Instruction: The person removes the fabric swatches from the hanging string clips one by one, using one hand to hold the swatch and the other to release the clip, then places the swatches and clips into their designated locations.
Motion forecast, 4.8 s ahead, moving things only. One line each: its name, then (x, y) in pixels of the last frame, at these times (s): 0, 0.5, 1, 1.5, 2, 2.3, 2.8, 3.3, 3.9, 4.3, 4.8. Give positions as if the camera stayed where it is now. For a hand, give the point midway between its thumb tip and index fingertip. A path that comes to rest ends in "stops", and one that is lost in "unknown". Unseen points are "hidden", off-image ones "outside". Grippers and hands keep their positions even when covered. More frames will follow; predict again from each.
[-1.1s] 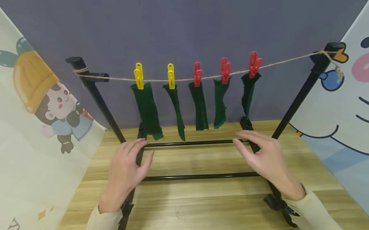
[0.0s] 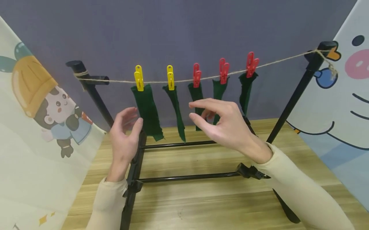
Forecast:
wide dark green fabric swatch: (148, 112) (148, 112) (149, 114) (152, 118) (151, 118) (146, 117) (147, 117) (146, 117) (149, 119) (149, 122) (150, 126)
yellow clothespin: (139, 78) (139, 78) (139, 78) (139, 78) (136, 78) (138, 77) (142, 81) (145, 74) (147, 72) (153, 81) (162, 89)
left hand: (138, 114) (142, 101) (140, 91) (139, 88) (139, 89) (136, 90) (137, 90) (136, 93) (139, 96) (140, 99) (142, 104)
right hand: (192, 112) (174, 100) (150, 88) (137, 76) (132, 78) (134, 77) (139, 78) (144, 71) (148, 70) (154, 80) (164, 90)

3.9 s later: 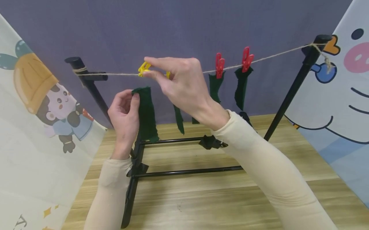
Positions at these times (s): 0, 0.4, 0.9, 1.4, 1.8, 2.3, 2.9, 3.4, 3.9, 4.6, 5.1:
wide dark green fabric swatch: (147, 115) (147, 118) (148, 122) (150, 127) (150, 131) (153, 136) (150, 143) (153, 150) (153, 157) (151, 167) (154, 177)
yellow clothespin: (144, 68) (150, 77) (159, 86) (167, 97) (172, 105) (179, 113) (181, 123) (191, 129) (203, 134) (215, 143) (221, 153)
left hand: (138, 92) (138, 95) (140, 100) (142, 106) (144, 111) (147, 117) (145, 127) (146, 135) (147, 143) (147, 155) (151, 165)
right hand: (145, 66) (150, 76) (160, 86) (169, 97) (174, 105) (183, 113) (185, 123) (196, 131) (208, 137) (221, 146) (227, 156)

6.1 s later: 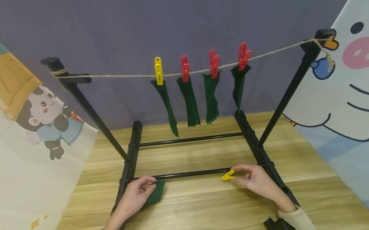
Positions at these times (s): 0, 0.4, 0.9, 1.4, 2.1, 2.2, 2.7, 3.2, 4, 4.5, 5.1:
wide dark green fabric swatch: (154, 194) (154, 198) (155, 202) (154, 203) (148, 206) stops
yellow clothespin: (228, 176) (232, 182) (233, 185) stops
left hand: (157, 186) (157, 191) (157, 196) (157, 194) (157, 182) (157, 179) (155, 165) (156, 154) (157, 142) (155, 127) (157, 113)
right hand: (234, 177) (238, 184) (239, 187) (239, 185) (236, 175) (236, 174) (231, 163) (232, 150) (220, 135) (209, 122) (197, 108)

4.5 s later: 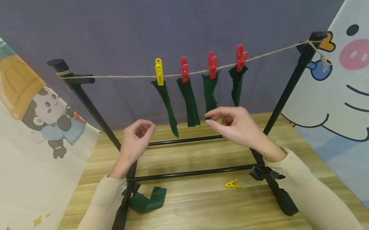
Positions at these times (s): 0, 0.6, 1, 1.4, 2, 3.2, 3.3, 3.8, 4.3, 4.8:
narrow dark green fabric swatch: (168, 107) (168, 107) (168, 107) (169, 109) (172, 108) (168, 110) (169, 111) (167, 111) (167, 113) (166, 117)
yellow clothespin: (159, 72) (159, 72) (159, 72) (159, 72) (159, 73) (162, 77) (163, 76) (165, 70) (168, 69) (170, 74)
left hand: (155, 127) (158, 113) (164, 103) (169, 104) (171, 104) (169, 105) (169, 105) (168, 106) (169, 108) (168, 112)
right hand: (208, 122) (196, 108) (181, 94) (169, 81) (159, 68) (161, 73) (163, 72) (167, 67) (170, 66) (173, 73)

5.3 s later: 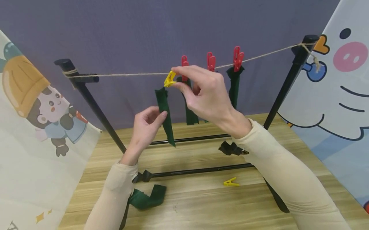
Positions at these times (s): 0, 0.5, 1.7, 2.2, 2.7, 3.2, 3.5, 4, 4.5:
narrow dark green fabric swatch: (165, 117) (166, 118) (169, 123) (170, 133) (172, 138) (175, 140) (175, 145) (175, 151) (174, 150)
yellow clothespin: (170, 79) (173, 88) (179, 103) (183, 107) (186, 113) (188, 118) (188, 122) (188, 129) (189, 134)
left hand: (167, 112) (168, 114) (169, 116) (168, 116) (173, 127) (174, 131) (176, 135) (178, 140) (177, 143)
right hand: (174, 77) (176, 89) (182, 104) (185, 109) (188, 114) (190, 119) (190, 122) (191, 130) (192, 134)

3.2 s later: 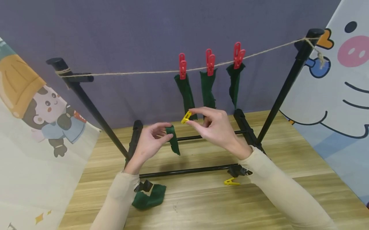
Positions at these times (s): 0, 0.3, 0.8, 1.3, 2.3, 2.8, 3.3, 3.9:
narrow dark green fabric swatch: (174, 140) (174, 145) (174, 151) (173, 149) (171, 158) (171, 160) (167, 168) (158, 188)
yellow clothespin: (186, 118) (186, 121) (187, 129) (188, 133) (195, 145) (199, 150) (204, 154) (212, 162)
left hand: (173, 131) (175, 135) (177, 140) (176, 143) (172, 150) (172, 160) (169, 167) (162, 184)
right hand: (189, 118) (189, 122) (190, 129) (191, 133) (199, 145) (203, 150) (207, 154) (216, 162)

